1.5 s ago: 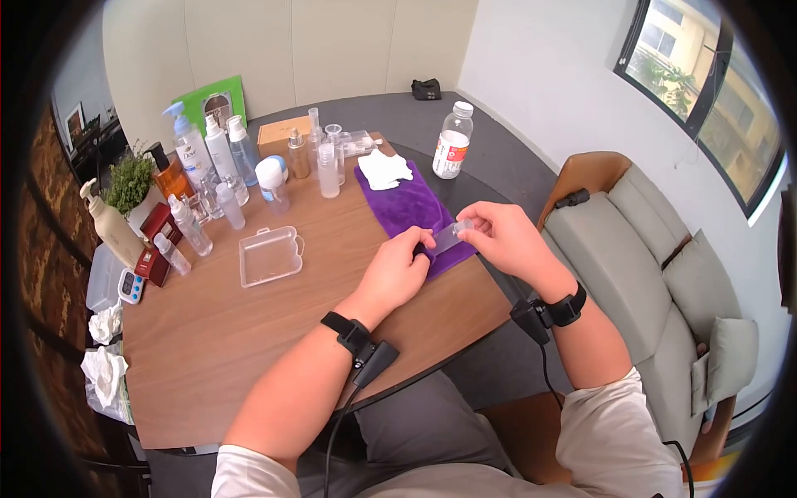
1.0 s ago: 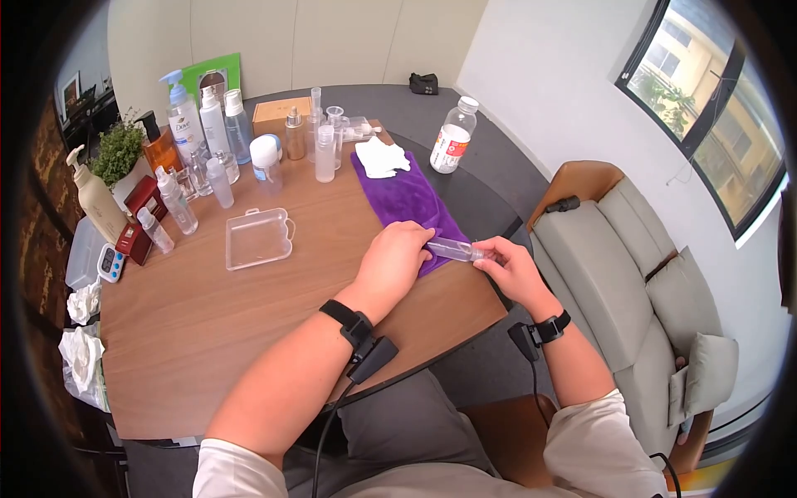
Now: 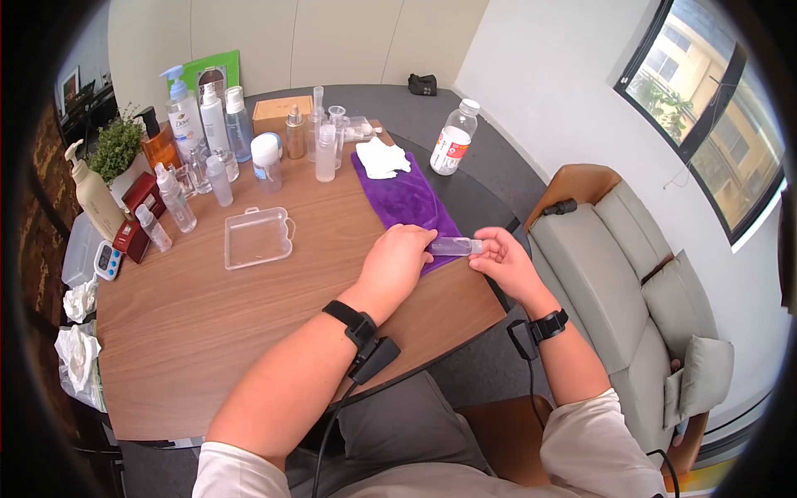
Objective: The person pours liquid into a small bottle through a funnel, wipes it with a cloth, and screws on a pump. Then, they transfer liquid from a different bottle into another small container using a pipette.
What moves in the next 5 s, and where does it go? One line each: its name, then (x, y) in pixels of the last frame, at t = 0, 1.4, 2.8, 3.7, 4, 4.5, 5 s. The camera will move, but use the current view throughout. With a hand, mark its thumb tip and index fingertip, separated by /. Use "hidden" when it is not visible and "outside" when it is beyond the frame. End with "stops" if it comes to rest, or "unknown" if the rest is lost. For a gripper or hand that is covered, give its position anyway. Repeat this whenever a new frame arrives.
small clear capped bottle: (456, 247) (449, 230) (294, 166) stops
clear bottle with blue label: (269, 174) (269, 174) (269, 174) (269, 174) (269, 174) (273, 173) (279, 234)
white round pump cap: (265, 148) (265, 148) (265, 148) (265, 148) (265, 148) (268, 167) (275, 199)
purple cloth: (406, 199) (408, 201) (421, 208) stops
left hand: (429, 258)/(434, 233) (426, 259)/(428, 234) (434, 273)/(441, 271) (386, 211)/(393, 205) (351, 173)/(351, 152) (271, 168)/(278, 131) (293, 221)/(274, 162)
right hand: (476, 248)/(469, 245) (466, 219)/(463, 205) (300, 151)/(291, 144) (386, 149)/(377, 153) (369, 157)/(359, 163) (349, 171)/(345, 179) (334, 182)/(329, 189)

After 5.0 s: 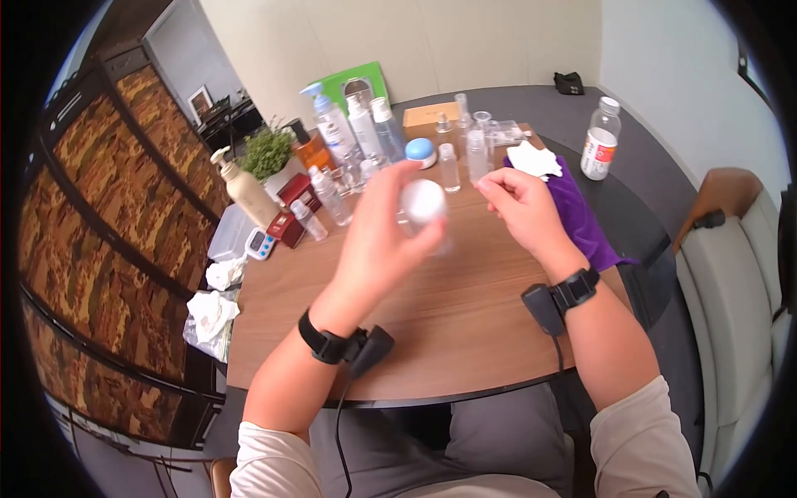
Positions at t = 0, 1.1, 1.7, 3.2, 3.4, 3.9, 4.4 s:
clear bottle with blue label: (427, 232) (428, 254) (428, 252) (430, 249) (425, 247) (391, 231) (393, 235)
white round pump cap: (422, 200) (441, 239) (449, 237) (462, 244) (458, 240) (491, 200) (497, 208)
left hand: (439, 220)/(419, 167) (424, 273)/(414, 250) (423, 271)/(413, 243) (428, 263)/(419, 214) (429, 263)/(417, 222) (407, 245)/(385, 216) (402, 242)/(385, 218)
right hand: (480, 185)/(476, 192) (431, 259)/(419, 222) (433, 270)/(421, 205) (448, 249)/(440, 212) (452, 243)/(441, 203) (485, 205)/(494, 165) (492, 212)/(500, 169)

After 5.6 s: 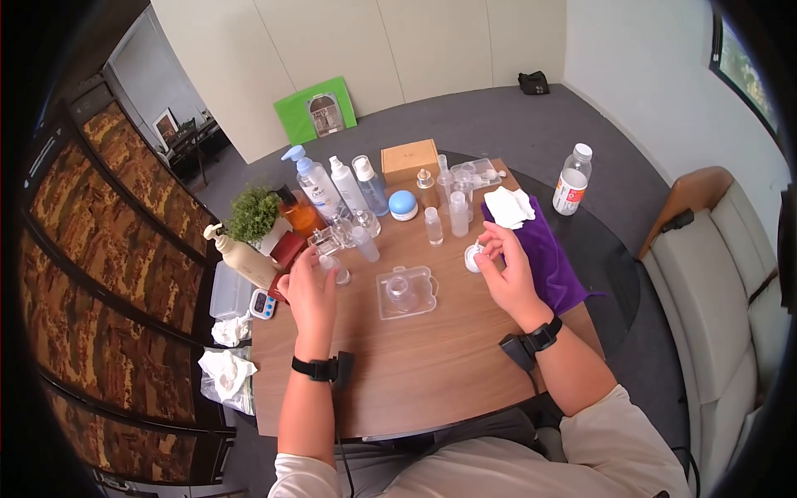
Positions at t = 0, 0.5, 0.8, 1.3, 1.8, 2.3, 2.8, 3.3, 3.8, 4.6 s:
clear spray bottle body: (335, 270) (424, 330) (426, 337) (428, 337) (428, 335) (431, 333) (432, 332) stops
clear spray pump with tube: hidden (422, 320) (432, 324) (424, 325) (429, 320) (430, 320) (434, 322) (433, 318) (447, 304) (475, 298)
left hand: (335, 272)/(313, 249) (428, 335)/(401, 303) (441, 339)/(420, 311) (439, 342)/(428, 316) (438, 338)/(431, 306) (442, 342)/(433, 312) stops
right hand: (475, 258)/(484, 225) (448, 314)/(446, 278) (432, 345)/(427, 314) (415, 343)/(417, 315) (423, 338)/(409, 300) (430, 337)/(422, 287) (439, 327)/(436, 258) (439, 327)/(439, 253) (437, 326)/(431, 281) (466, 331)/(474, 260)

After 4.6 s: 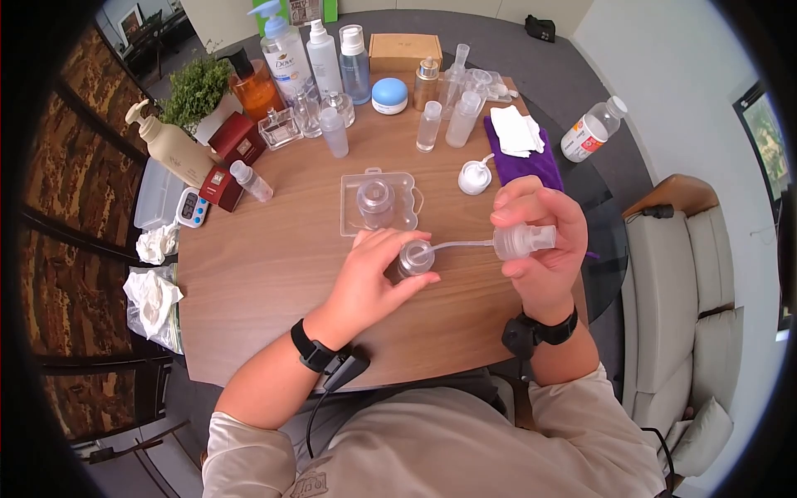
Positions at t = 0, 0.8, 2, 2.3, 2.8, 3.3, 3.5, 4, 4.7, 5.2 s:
clear spray bottle body: (415, 259) (414, 259) (407, 265) (410, 264) (412, 263) (412, 264) (412, 262) (412, 263) (412, 263) (434, 211)
clear spray pump with tube: (519, 240) (552, 208) (396, 155) (355, 182) (340, 182) (349, 193) (354, 190) (512, 220) (433, 263) (433, 263)
left hand: (431, 282)/(424, 240) (432, 282)/(423, 239) (425, 289)/(416, 250) (424, 288)/(414, 247) (422, 287)/(413, 246) (424, 289)/(415, 248) (424, 289)/(415, 248) (424, 289)/(416, 247) (343, 217)/(321, 200) (360, 210)/(333, 181)
right hand: (495, 286)/(540, 184) (536, 251)/(564, 166) (410, 172)/(402, 130) (379, 190)/(357, 153) (374, 188)/(333, 161) (382, 193)/(358, 178) (386, 192)/(367, 176) (511, 222)/(510, 197) (409, 287)/(409, 241) (419, 234)/(437, 188)

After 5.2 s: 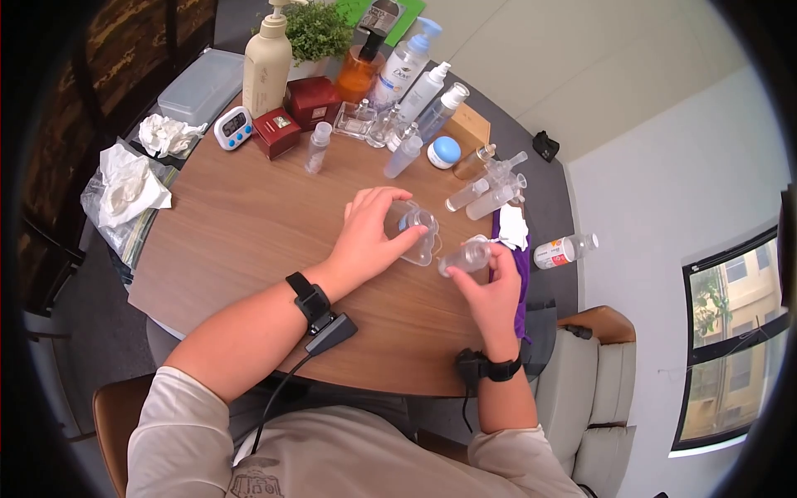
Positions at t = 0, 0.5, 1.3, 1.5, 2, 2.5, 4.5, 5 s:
clear spray bottle body: (466, 259) (470, 229) (459, 232) (460, 232) (458, 230) (457, 230) (462, 223) (463, 222)
right hand: (448, 271)/(474, 244) (455, 240)/(480, 212) (446, 244)/(465, 221) (450, 243)/(465, 220) (451, 244)/(464, 216) (453, 243)/(463, 215) (463, 241)/(470, 211) (466, 240)/(472, 210)

